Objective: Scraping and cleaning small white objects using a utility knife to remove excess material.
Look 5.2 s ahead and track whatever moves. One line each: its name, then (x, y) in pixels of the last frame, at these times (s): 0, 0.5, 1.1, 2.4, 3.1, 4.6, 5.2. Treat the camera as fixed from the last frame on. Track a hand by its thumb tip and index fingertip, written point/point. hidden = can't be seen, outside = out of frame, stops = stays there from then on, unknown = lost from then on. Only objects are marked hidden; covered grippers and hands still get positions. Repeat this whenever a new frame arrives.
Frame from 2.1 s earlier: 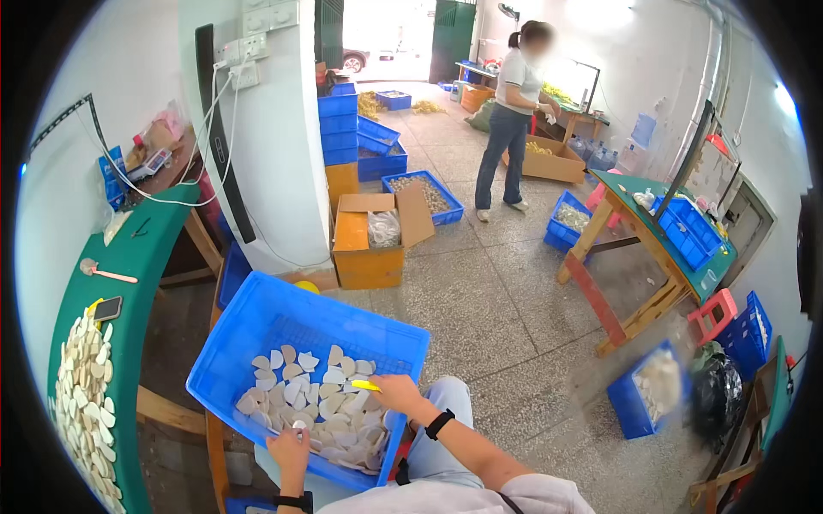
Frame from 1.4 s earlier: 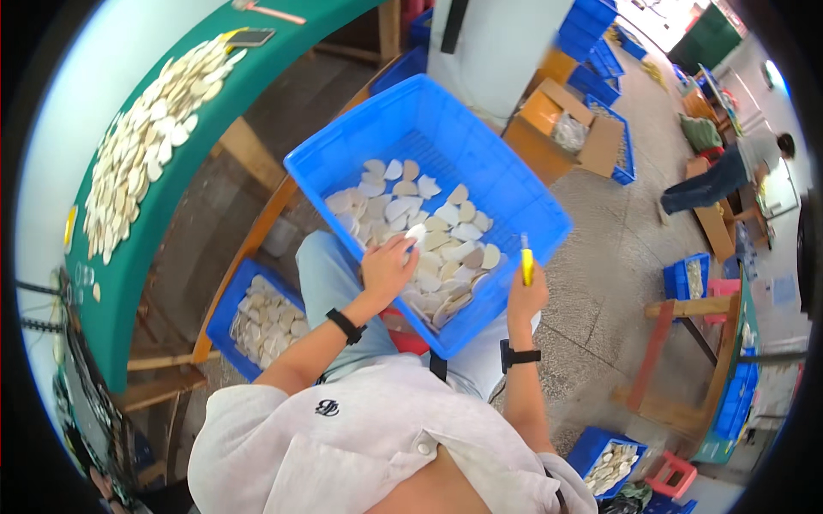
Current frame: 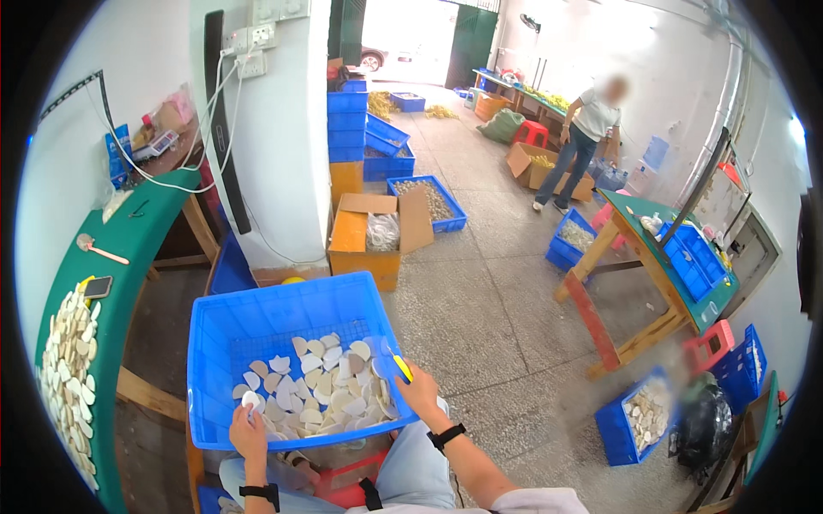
large blue plastic crate: (298, 360) (298, 362) (302, 367) (297, 379) (296, 380) (291, 379) (289, 379)
yellow utility knife: (403, 368) (404, 365) (405, 359) (413, 346) (411, 345) (365, 477) (367, 445)
white half-round piece: (251, 402) (252, 404) (258, 396) (250, 402) (272, 397) (267, 399) (285, 415)
left hand: (255, 415)/(249, 408) (256, 413)/(252, 408) (262, 407)/(258, 402) (243, 404)/(245, 400) (282, 402)/(275, 400) (274, 404)/(272, 402) (287, 415)/(282, 420)
right hand: (396, 378)/(405, 360) (396, 376)/(404, 356) (402, 372)/(407, 358) (403, 359)/(415, 353) (401, 360)/(413, 348) (368, 478)/(367, 471) (362, 444)/(352, 432)

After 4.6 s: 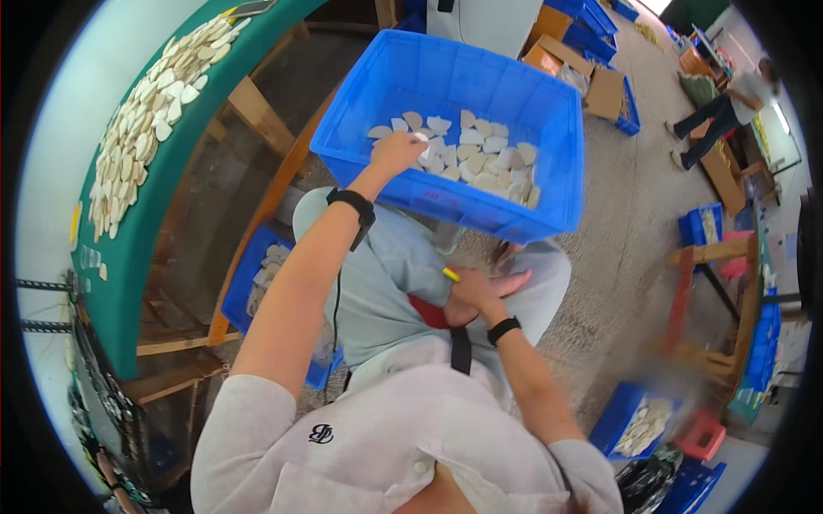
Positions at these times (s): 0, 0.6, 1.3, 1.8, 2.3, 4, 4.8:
large blue plastic crate: (457, 135) (461, 123) (482, 125) (484, 129) (489, 133) (454, 135) (454, 135)
yellow utility knife: (451, 275) (507, 230) (491, 247) (489, 244) (486, 241) (520, 238) (510, 271)
white half-round piece: (419, 140) (431, 162) (422, 190) (421, 193) (418, 192) (455, 207) (472, 215)
left hand: (426, 146)/(420, 148) (435, 162)/(422, 167) (425, 187)/(415, 192) (419, 191)/(410, 195) (418, 189)/(409, 192) (453, 208)/(446, 182) (480, 216)/(480, 188)
right hand: (455, 277)/(456, 271) (501, 226)/(501, 209) (491, 253)/(495, 248) (488, 255)/(493, 245) (486, 251)/(491, 240) (491, 235)/(494, 226) (490, 240)/(491, 220)

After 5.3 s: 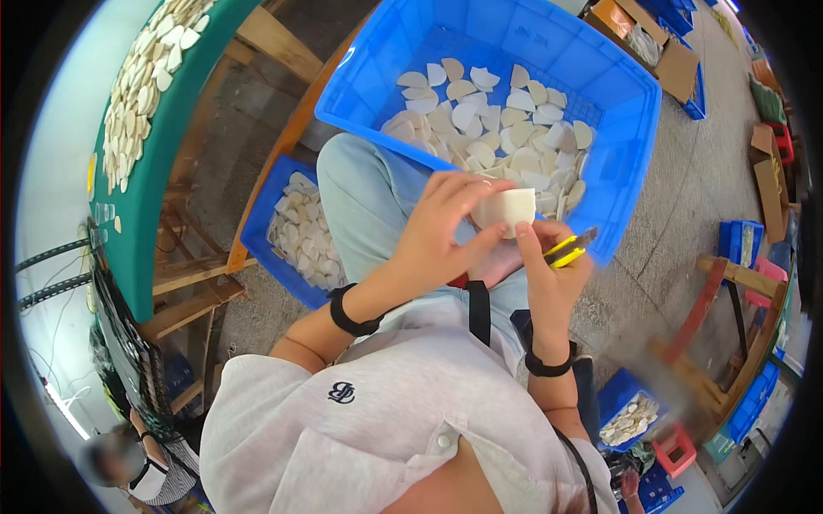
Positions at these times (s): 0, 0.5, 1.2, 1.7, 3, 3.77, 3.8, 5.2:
yellow utility knife: (567, 251) (561, 242) (511, 246) (512, 246) (510, 242) (509, 240) (512, 233) (507, 242)
white half-round piece: (507, 211) (479, 216) (472, 216) (469, 220) (457, 216) (463, 213) stops
left hand: (499, 231)/(506, 184) (476, 195)/(507, 214) (489, 228)/(494, 214) (493, 229)/(484, 219) (448, 185)/(473, 209) (480, 216)/(477, 217) (481, 215)/(478, 218) (484, 221)/(473, 223)
right hand: (522, 228)/(527, 226) (529, 251)/(532, 239) (500, 256)/(507, 220) (505, 255)/(512, 224) stops

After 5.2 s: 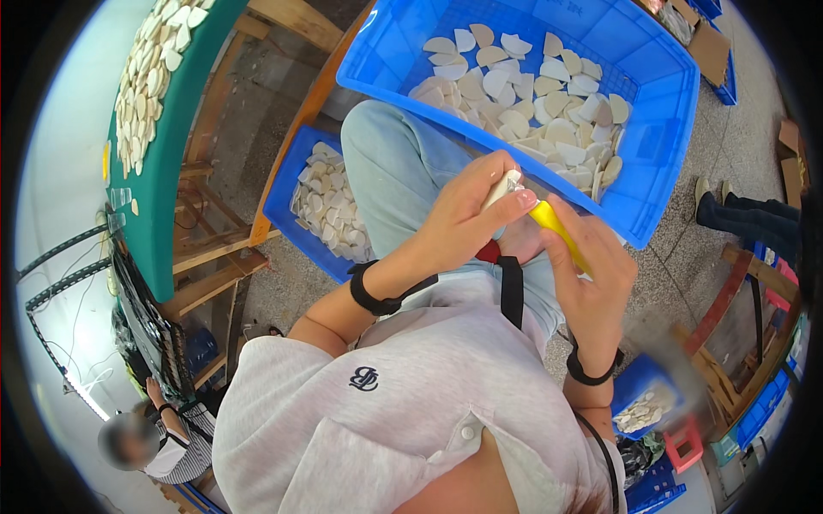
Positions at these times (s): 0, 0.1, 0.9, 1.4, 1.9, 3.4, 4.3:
yellow utility knife: (549, 220) (551, 216) (551, 227) (545, 223) (592, 210) (580, 181) (646, 235)
white half-round piece: (503, 191) (503, 191) (501, 194) (491, 196) (477, 187) hidden hidden
left hand: (524, 196)/(511, 197) (529, 199)/(513, 199) (528, 204)/(514, 195) (526, 199)/(500, 198) (463, 147)/(488, 191) (309, 21)/(324, 12) (483, 119)/(487, 114)
right hand: (545, 235)/(556, 201) (546, 233)/(556, 198) (547, 240)/(559, 204) (542, 239)/(552, 203) (585, 216)/(598, 189) (581, 194)/(586, 171) (643, 242)/(653, 226)

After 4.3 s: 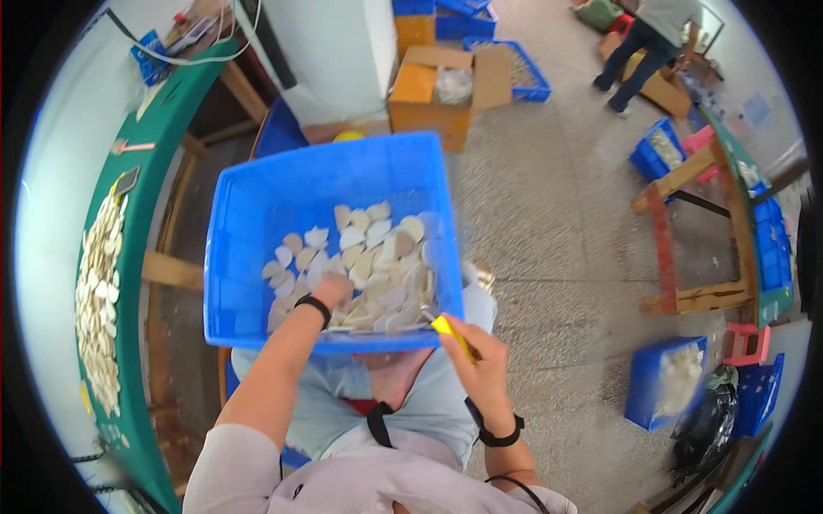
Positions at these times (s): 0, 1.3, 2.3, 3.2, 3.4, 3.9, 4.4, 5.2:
yellow utility knife: (447, 330) (375, 354) (346, 369) (343, 365) (332, 368) (326, 387) (330, 393) (334, 374)
cream half-round piece: hidden (328, 356) (284, 365) (269, 364) (267, 375) (284, 384) stops
left hand: (338, 303)/(340, 296) (317, 374)/(310, 334) (262, 371)/(290, 344) (252, 342)/(270, 361) (249, 353)/(263, 367) (300, 393)/(294, 373) (297, 387)/(298, 379) (291, 381)/(303, 388)
right hand: (447, 338)/(452, 318) (347, 357)/(356, 358) (328, 377)/(328, 383) (324, 375)/(324, 376) (323, 375)/(322, 362) (334, 398)/(320, 370) (338, 407)/(323, 379) (340, 390)/(329, 362)

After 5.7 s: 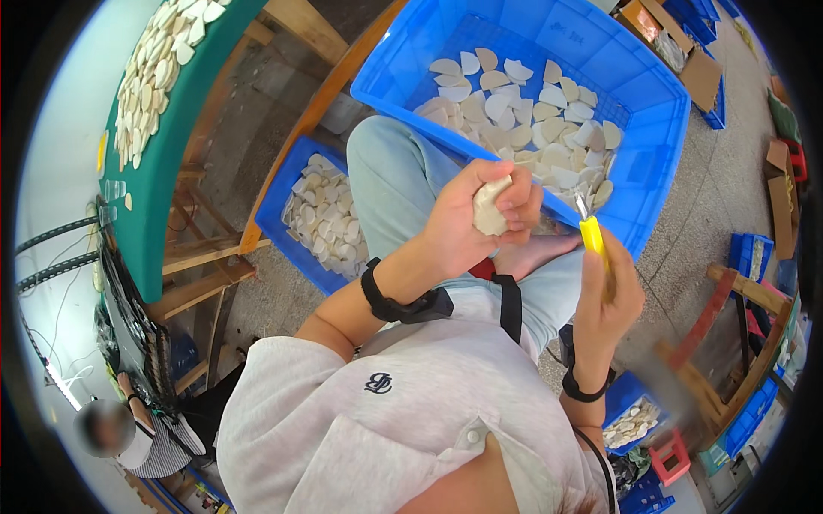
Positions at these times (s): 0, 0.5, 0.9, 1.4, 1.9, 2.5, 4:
yellow utility knife: (593, 238) (554, 246) (548, 245) (550, 242) (546, 244) (582, 230) (548, 239)
cream half-round piece: (490, 206) (510, 209) (506, 209) (500, 213) (505, 210) (493, 200) (506, 207)
left hand: (496, 159)/(492, 207) (535, 219)/(525, 208) (534, 213)/(519, 207) (537, 215)/(517, 208) (533, 214)/(516, 207) (493, 159)/(500, 207) (534, 212)/(516, 215)
right hand: (585, 253)/(599, 228) (549, 261)/(565, 228) (540, 263)/(562, 228) (542, 258)/(562, 226) (539, 263)/(557, 231) (575, 248)/(590, 222) (545, 258)/(561, 226)

